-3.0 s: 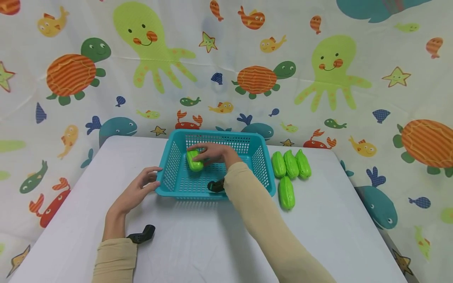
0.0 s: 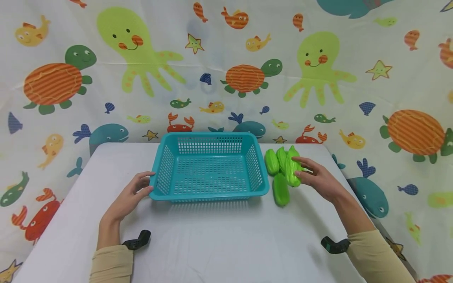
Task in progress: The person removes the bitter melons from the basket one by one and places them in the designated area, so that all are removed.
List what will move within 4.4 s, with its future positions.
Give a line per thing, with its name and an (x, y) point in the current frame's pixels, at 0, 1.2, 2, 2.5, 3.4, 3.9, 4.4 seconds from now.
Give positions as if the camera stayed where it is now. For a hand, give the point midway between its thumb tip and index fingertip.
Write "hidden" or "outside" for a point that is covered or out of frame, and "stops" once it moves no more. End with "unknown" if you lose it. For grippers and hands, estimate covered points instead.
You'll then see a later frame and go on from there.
green bitter melon: (292, 169) (297, 182) (297, 184) (296, 189) stops
right hand: (291, 166) (295, 180) (295, 182) (294, 187) stops

